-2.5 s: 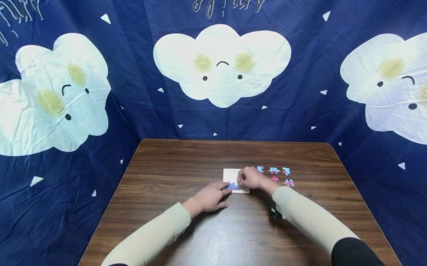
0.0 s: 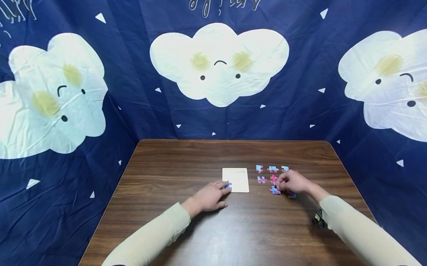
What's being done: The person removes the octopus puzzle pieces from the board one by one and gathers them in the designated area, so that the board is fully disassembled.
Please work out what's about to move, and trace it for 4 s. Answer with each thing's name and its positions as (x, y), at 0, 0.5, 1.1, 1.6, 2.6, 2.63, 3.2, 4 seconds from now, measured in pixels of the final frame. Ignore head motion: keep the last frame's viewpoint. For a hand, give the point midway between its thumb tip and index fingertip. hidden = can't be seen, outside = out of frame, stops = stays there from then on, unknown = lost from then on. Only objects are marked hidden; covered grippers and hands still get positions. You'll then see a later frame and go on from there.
right hand: (274, 188) (276, 191) (276, 190) (264, 184) (231, 183) (231, 183) (225, 184) (224, 185)

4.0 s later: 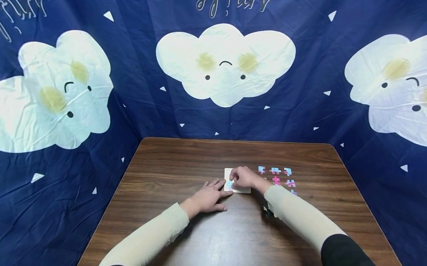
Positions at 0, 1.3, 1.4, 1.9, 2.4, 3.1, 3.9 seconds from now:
blue puzzle corner piece: (230, 185) (236, 184) (239, 183) (256, 185) (264, 191) stops
right hand: (227, 185) (232, 179) (234, 179) (251, 182) (259, 188) stops

